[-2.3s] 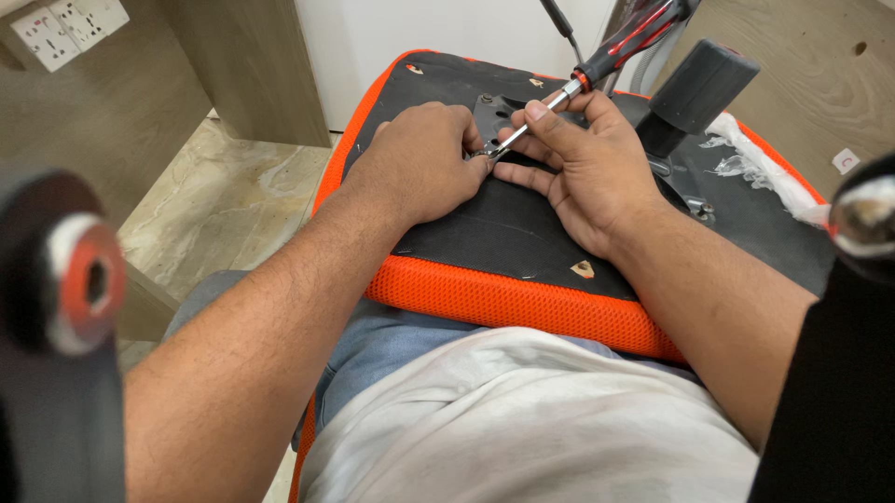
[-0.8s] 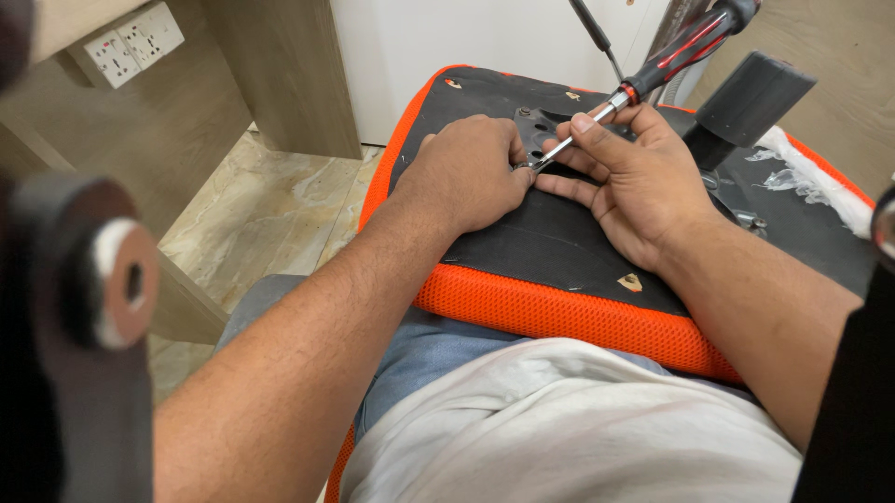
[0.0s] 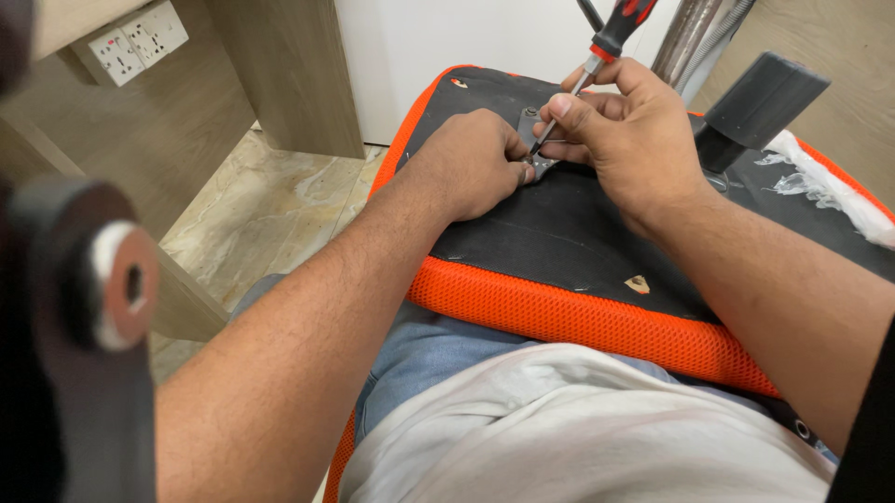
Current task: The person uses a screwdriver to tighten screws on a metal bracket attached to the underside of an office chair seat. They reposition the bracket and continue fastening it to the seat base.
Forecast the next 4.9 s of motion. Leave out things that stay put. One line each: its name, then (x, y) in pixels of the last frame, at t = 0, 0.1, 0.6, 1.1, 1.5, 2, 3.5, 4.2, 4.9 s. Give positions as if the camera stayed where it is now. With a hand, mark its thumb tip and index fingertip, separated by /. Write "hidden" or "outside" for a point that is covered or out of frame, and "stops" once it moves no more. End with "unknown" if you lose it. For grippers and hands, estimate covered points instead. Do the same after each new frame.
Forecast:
red and black screwdriver: (603, 52) (598, 54) (585, 54) (604, 54) (619, 171) (635, 194) (705, 77) (641, 81) (584, 130)
metal seat bracket with post and knob: (702, 165) (702, 165) (702, 165) (702, 165) (646, 146) (648, 152) (616, 143) (575, 145) (678, 152)
left hand: (531, 176)/(525, 178) (532, 177)/(524, 177) (535, 178)/(522, 180) (532, 177)/(518, 171) (531, 190)/(516, 179) (576, 197)/(562, 176) (546, 185)/(550, 182) (524, 143)/(527, 134) (524, 141)/(516, 148)
right hand: (560, 99)/(566, 88) (559, 102)/(564, 89) (547, 106)/(553, 92) (560, 105)/(555, 100) (655, 195)/(640, 196) (704, 211)/(702, 182) (674, 102)/(675, 84) (604, 100)/(607, 90) (568, 149)/(569, 137)

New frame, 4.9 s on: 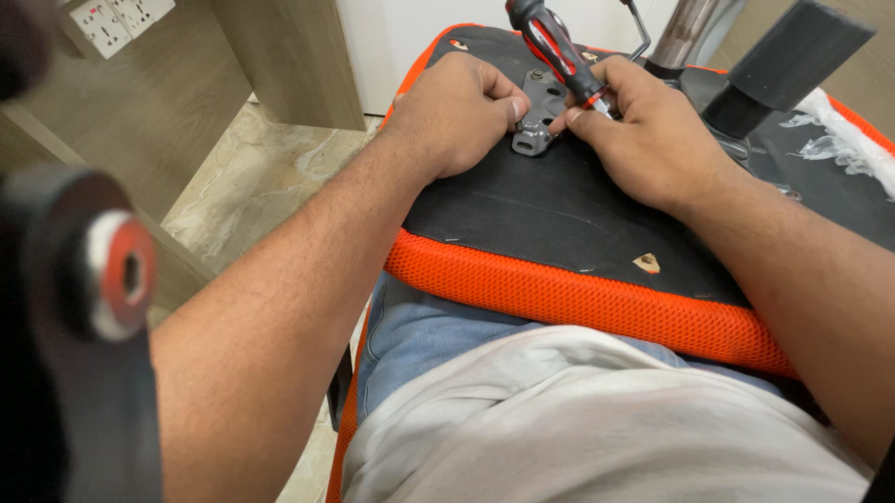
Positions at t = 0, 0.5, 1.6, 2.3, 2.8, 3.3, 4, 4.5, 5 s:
red and black screwdriver: (587, 89) (580, 85) (617, 59) outside (597, 6) (595, 2) outside outside outside
metal seat bracket with post and knob: (692, 112) (684, 110) (581, 108) (706, 136) stops
left hand: (523, 106)/(514, 114) (527, 109)/(519, 120) (534, 137)/(532, 141) (551, 148)/(535, 136) (553, 150)/(524, 149) (552, 147)/(529, 144) (551, 147)/(526, 147) (555, 136)/(525, 145) (548, 140)/(521, 149)
right hand: (570, 113)/(572, 99) (567, 117)/(570, 110) (616, 86)/(601, 82) (602, 15)/outside (583, 35)/outside (581, 35)/outside (549, 74)/(542, 60) (554, 74)/(548, 48) (556, 79)/(544, 66)

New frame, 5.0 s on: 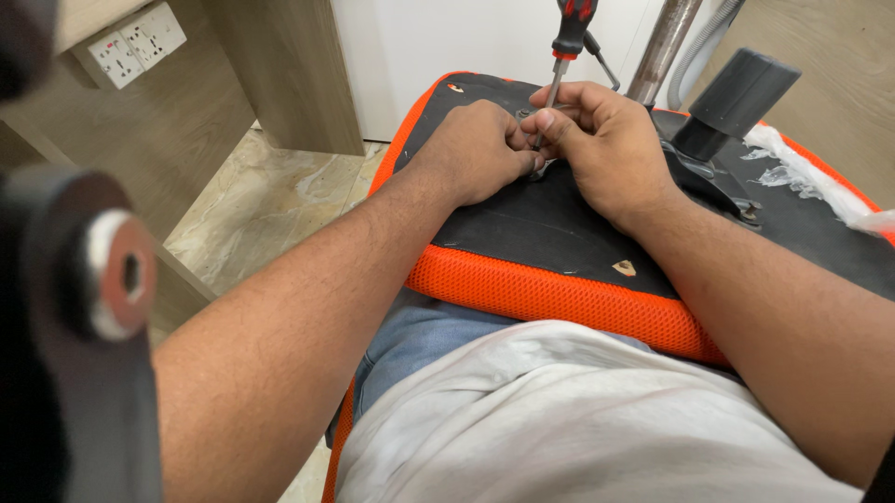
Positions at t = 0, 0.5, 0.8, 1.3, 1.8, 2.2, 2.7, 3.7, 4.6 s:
red and black screwdriver: (565, 50) (567, 56) (567, 57) (565, 51) (577, 61) (580, 61) (582, 62) (562, 71) (568, 58)
left hand: (538, 166)/(514, 174) (537, 168)/(514, 176) (535, 166)/(518, 177) (538, 161)/(523, 166) (534, 165)/(521, 171) (533, 167)/(517, 174) (532, 171)/(517, 172) (529, 167)/(511, 169) (518, 168)/(510, 172)
right hand: (543, 114)/(533, 103) (533, 122)/(542, 119) (545, 116)/(528, 108) (541, 118)/(532, 94) (545, 115)/(532, 102) (540, 118)/(545, 124) (541, 112)/(542, 121) (532, 129)/(542, 130) (539, 109)/(538, 117)

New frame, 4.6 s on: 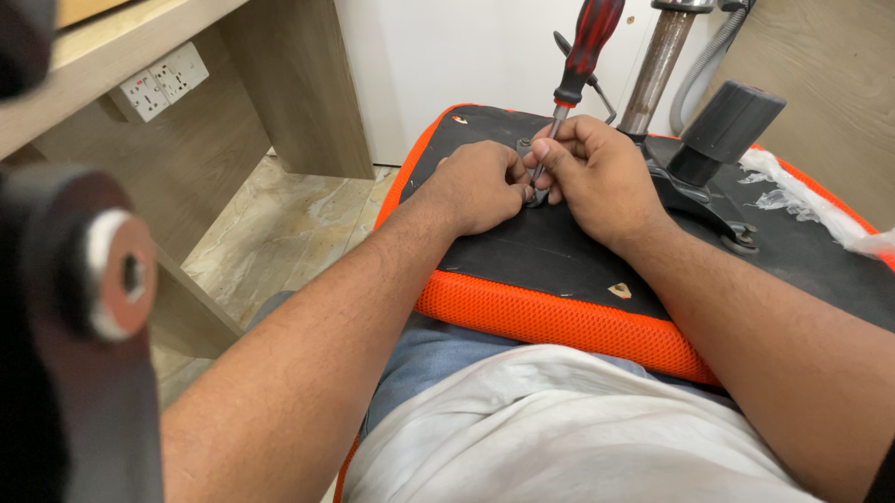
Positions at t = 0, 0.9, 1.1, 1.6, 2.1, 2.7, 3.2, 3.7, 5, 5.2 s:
red and black screwdriver: (566, 98) (570, 102) (573, 107) (577, 112) (568, 110) (579, 111) (579, 112) (584, 111) (576, 110) (571, 107)
left hand: (520, 198)/(513, 201) (520, 198)/(516, 200) (523, 198)/(519, 198) (523, 199)/(517, 200) (522, 199)/(515, 201) (522, 199)/(516, 201) (522, 199)/(518, 200) (507, 198)/(526, 196) stops
right hand: (540, 144)/(539, 150) (541, 146)/(536, 153) (538, 156)/(545, 159) (539, 157)/(536, 146) (542, 153)/(529, 150) (546, 153)/(542, 155) (545, 153)/(543, 165) (545, 159)/(553, 166) (550, 154)/(540, 143) (545, 150)/(538, 155)

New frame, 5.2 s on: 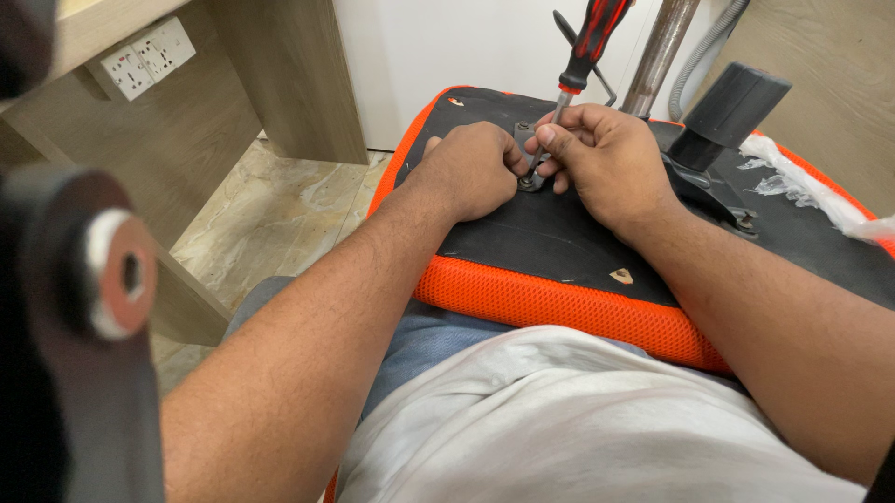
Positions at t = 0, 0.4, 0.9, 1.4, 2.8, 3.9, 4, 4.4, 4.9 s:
red and black screwdriver: (572, 82) (571, 84) (565, 80) (560, 78) (568, 65) (558, 65) (558, 62) (560, 50) (559, 54)
left hand: (499, 184)/(520, 180) (522, 185)/(515, 189) (534, 180)/(515, 189) (534, 178)/(513, 192) (547, 162)/(527, 166) (542, 149)/(537, 151) stops
right hand: (545, 129)/(537, 134) (545, 131)/(531, 119) (541, 129)/(531, 125) (541, 125)/(529, 127) (571, 58)/(551, 49) (555, 50)/(550, 29) (559, 52)/(547, 34) (551, 57)/(548, 36) (544, 58)/(544, 35)

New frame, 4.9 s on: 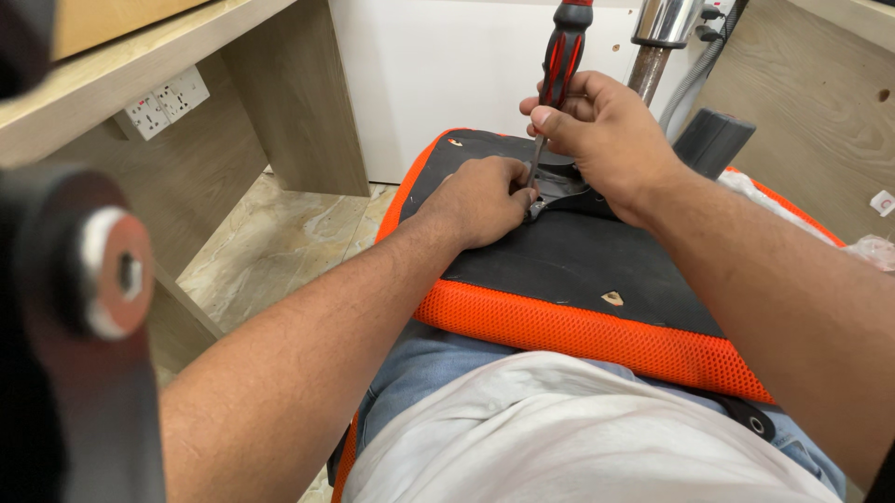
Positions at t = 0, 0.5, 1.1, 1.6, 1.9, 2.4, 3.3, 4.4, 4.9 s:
red and black screwdriver: (548, 106) (550, 115) (551, 115) (558, 112) (557, 106) (552, 116) (557, 114) (567, 130) (581, 140)
left hand: (534, 192)/(528, 196) (533, 196)/(526, 197) (534, 195)/(526, 198) (536, 196)/(528, 197) (532, 200)/(525, 199) (534, 198)/(523, 201) (531, 217)/(521, 206) stops
right hand: (534, 110)/(535, 89) (546, 110)/(540, 96) (545, 116)/(545, 93) (551, 116)/(548, 96) (542, 125)/(548, 113) (548, 121)/(539, 95) (550, 122)/(547, 104) (564, 119)/(569, 99) (587, 129)/(596, 104)

